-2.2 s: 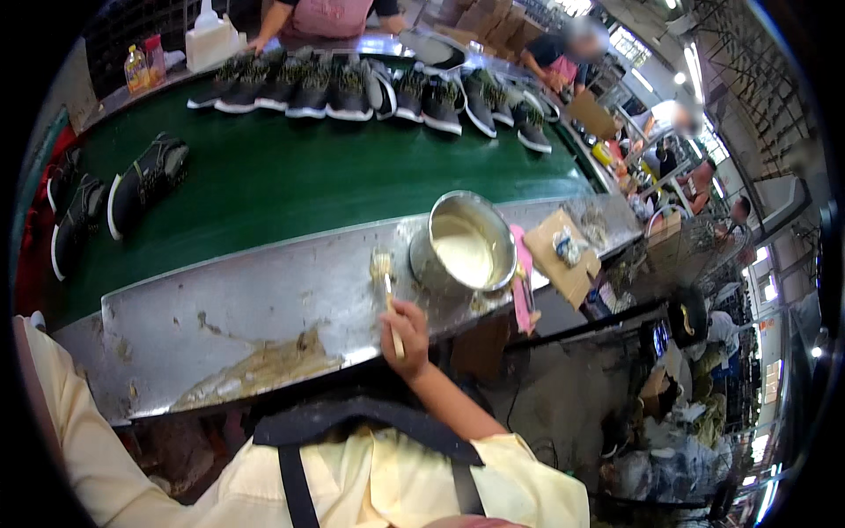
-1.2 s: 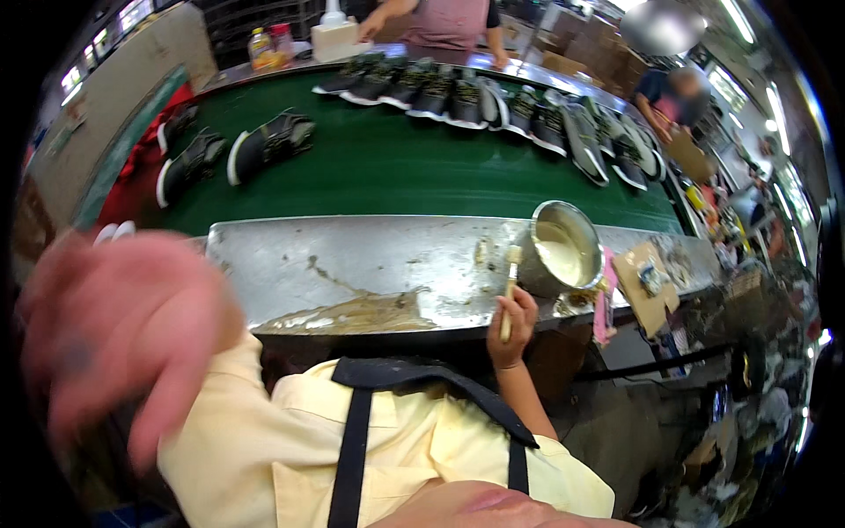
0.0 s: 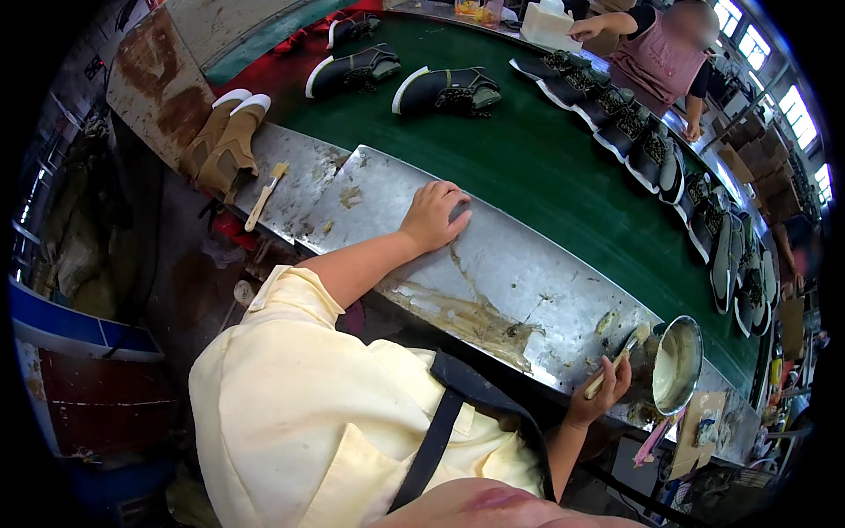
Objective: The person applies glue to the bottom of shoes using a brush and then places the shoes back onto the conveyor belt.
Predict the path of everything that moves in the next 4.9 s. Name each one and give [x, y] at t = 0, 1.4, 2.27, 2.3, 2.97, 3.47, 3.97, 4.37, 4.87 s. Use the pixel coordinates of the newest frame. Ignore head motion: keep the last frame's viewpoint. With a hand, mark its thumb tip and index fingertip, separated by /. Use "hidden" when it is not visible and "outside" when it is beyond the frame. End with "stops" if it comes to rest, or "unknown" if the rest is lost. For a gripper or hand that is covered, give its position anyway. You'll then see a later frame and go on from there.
wooden-handled glue brush: [618, 360] [617, 377] [620, 357] [620, 358] [620, 362] [627, 373] [629, 377] [630, 382] [616, 369]
left hand: [466, 215]/[465, 201] [463, 243]/[475, 212] stops
right hand: [605, 369]/[608, 357] [596, 384]/[599, 375] [594, 367]/[601, 361] [594, 367]/[600, 361] [589, 377]/[600, 366] [593, 396]/[603, 384] [594, 406]/[603, 393] [597, 412]/[607, 397] [600, 380]/[604, 371]

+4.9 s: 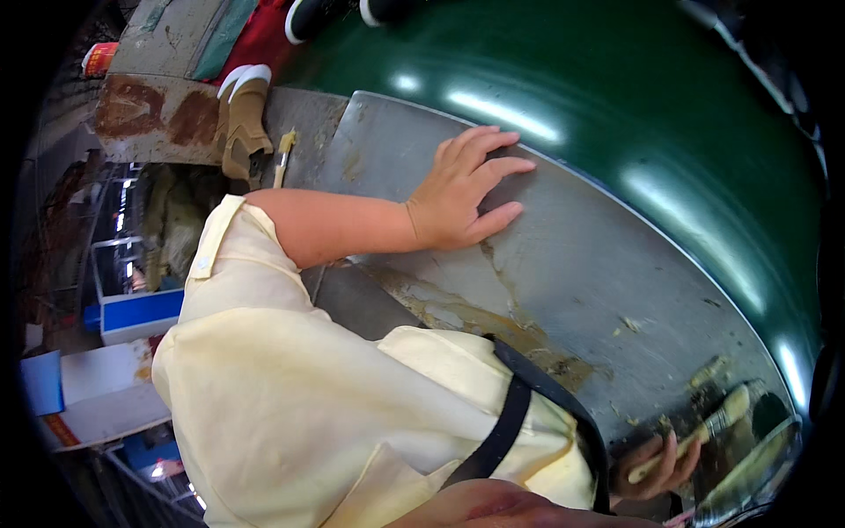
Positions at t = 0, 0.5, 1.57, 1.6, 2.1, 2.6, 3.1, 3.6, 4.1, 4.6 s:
wooden-handled glue brush: [691, 438] [696, 419] [693, 430] stops
left hand: [510, 208]/[527, 167] [515, 193]/[524, 154] [522, 192]/[527, 150] [523, 192]/[528, 150] [524, 189]/[522, 154] [525, 171]/[519, 161] [520, 170]/[514, 124] [479, 107]/[424, 49] [303, 42]/[276, 39] [298, 55]/[274, 50]
right hand: [667, 443]/[676, 435] [665, 420]/[678, 415] [671, 429]/[681, 423] [672, 430]/[682, 423] [671, 432]/[679, 427] stops

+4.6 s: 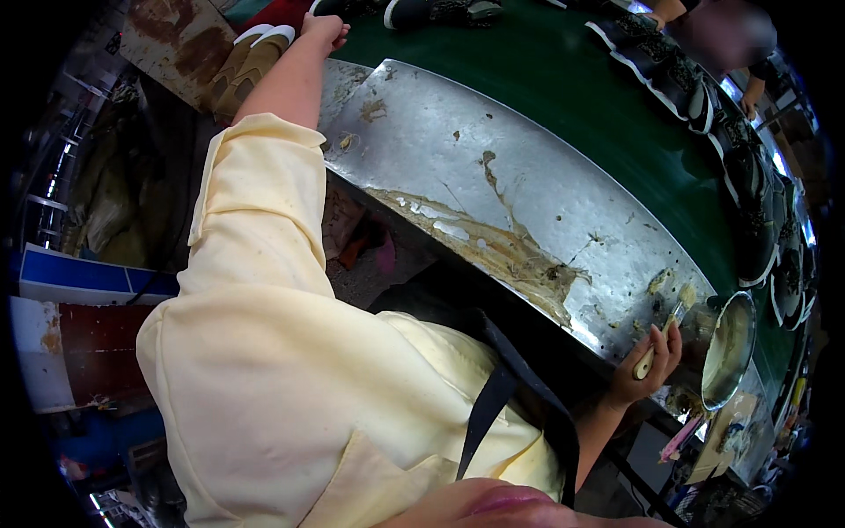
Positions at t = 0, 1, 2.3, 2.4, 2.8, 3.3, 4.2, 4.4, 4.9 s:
wooden-handled glue brush: [665, 330] [665, 333] [669, 339] [671, 340] [694, 336] [712, 250] [703, 223] [709, 247] [737, 300]
black shoe with white edging and yellow laces: outside outside outside outside outside outside outside outside [533, 25]
left hand: [338, 26]/[315, 15] [327, 20]/[303, 11] [487, 76]/[476, 73] [486, 73]/[476, 75] [473, 56]/[467, 55] [549, 74]/[546, 60] [534, 24]/[531, 23] [518, 30]/[522, 28] outside
right hand: [651, 338]/[656, 327] [654, 338]/[657, 328] [661, 343]/[666, 332] [659, 346]/[664, 335] [679, 346]/[685, 339] [712, 264]/[714, 255] [686, 228]/[693, 217] [679, 250]/[687, 232] [677, 290]/[704, 275]

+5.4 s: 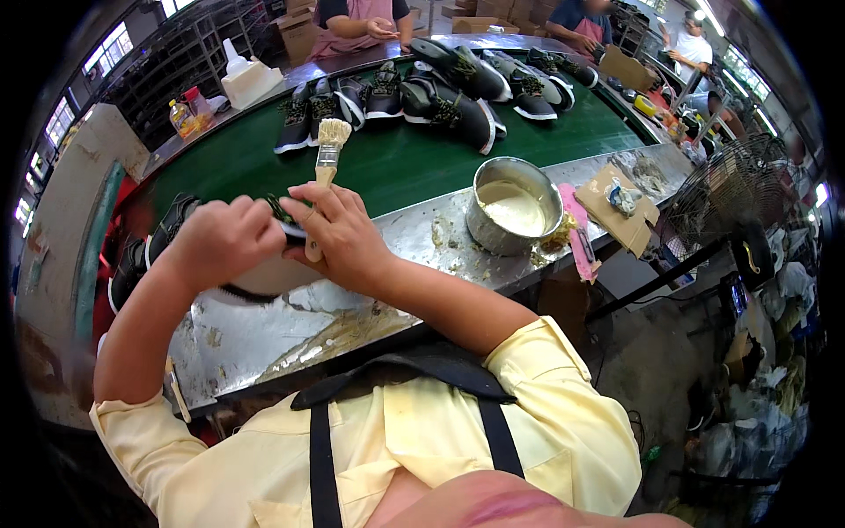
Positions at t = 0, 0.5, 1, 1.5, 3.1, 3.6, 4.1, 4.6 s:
wooden-handled glue brush: [323, 185] [411, 167] [424, 164] [462, 164] [538, 191] [533, 191] [467, 169] [439, 234]
black shoe with white edging and yellow laces: [268, 261] [326, 242] [337, 233] [377, 218] [379, 258] [394, 254] stops
left hand: [255, 240]/[256, 233] [286, 209]/[266, 182] [312, 239]/[314, 202] [370, 279]/[380, 200] [336, 217]/[371, 213] [358, 233]/[384, 229] [368, 240]/[400, 233] [366, 243]/[401, 231]
right hand: [295, 251]/[287, 206] [360, 214]/[371, 211] [373, 198]/[385, 198] [414, 183]/[426, 187] [544, 164]/[538, 180] [552, 165]/[540, 182] [509, 127]/[478, 153] [452, 193]/[445, 220]

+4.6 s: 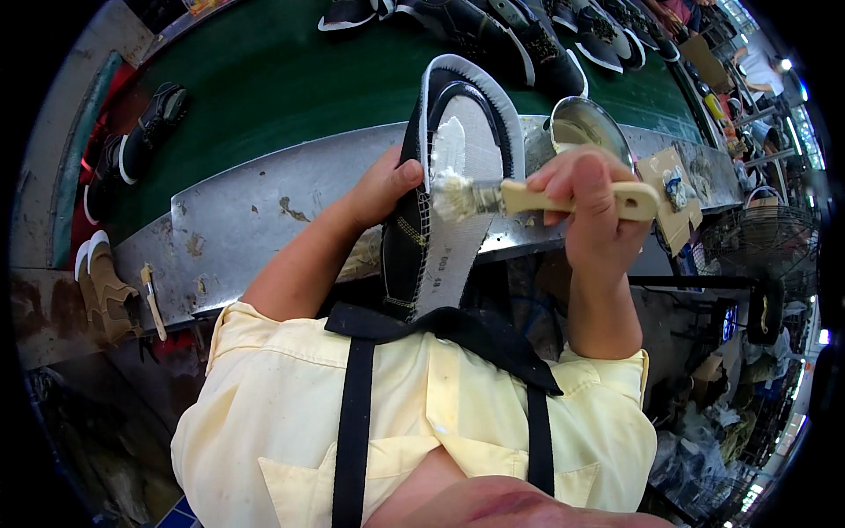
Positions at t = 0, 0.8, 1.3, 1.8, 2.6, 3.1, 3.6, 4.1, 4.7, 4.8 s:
wooden-handled glue brush: [541, 198] [593, 139] [560, 188] [575, 199] [545, 152] [524, 245] [566, 241] [564, 95] [555, 98] [571, 108]
black shoe with white edging and yellow laces: [452, 187] [456, 188] [452, 187] [442, 187] [453, 185] [436, 182] [442, 183] [473, 191] [461, 193] [455, 191]
left hand: [414, 167]/[454, 151] [410, 166]/[452, 146] [401, 163]/[449, 146] [395, 161]/[433, 148] [402, 160]/[452, 141] [382, 157]/[423, 146] [394, 168]/[431, 156] [434, 189]/[465, 163] [408, 162]/[453, 159] [402, 159]/[448, 153]
right hand: [586, 152]/[552, 180] [657, 122]/[613, 131] [608, 152]/[572, 172] [574, 227]/[576, 216] [533, 189]/[535, 172] [526, 282]/[518, 270] [562, 267]/[565, 256] [590, 92]/[575, 82] [569, 88]/[560, 81] [575, 90]/[567, 85]

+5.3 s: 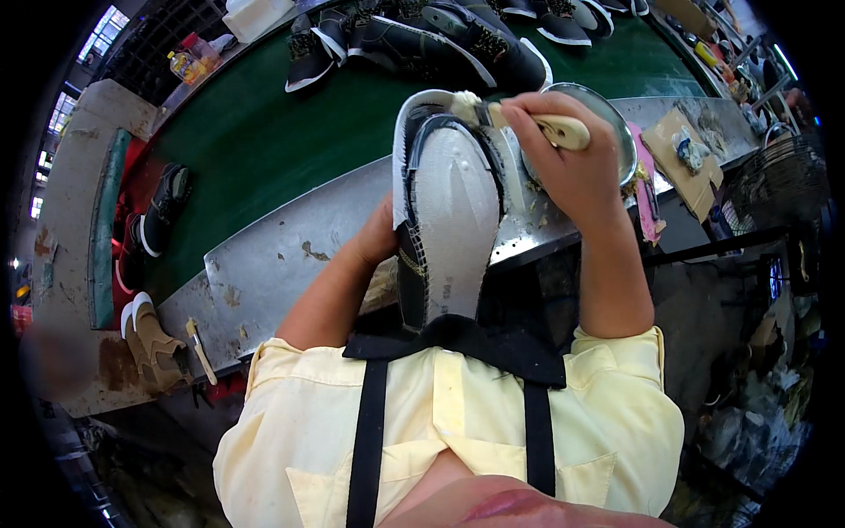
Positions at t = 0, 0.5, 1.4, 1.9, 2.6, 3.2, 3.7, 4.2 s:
wooden-handled glue brush: [518, 119] [524, 107] [621, 132] [616, 139] [496, 156] [599, 123] [608, 137] [614, 141]
right hand: [511, 119]/[515, 112] [516, 102]/[515, 94] [625, 115]/[619, 113] [625, 129]/[619, 131] [518, 144]/[502, 144] [600, 123]/[597, 111] [612, 123]/[608, 124] [651, 124]/[627, 123]

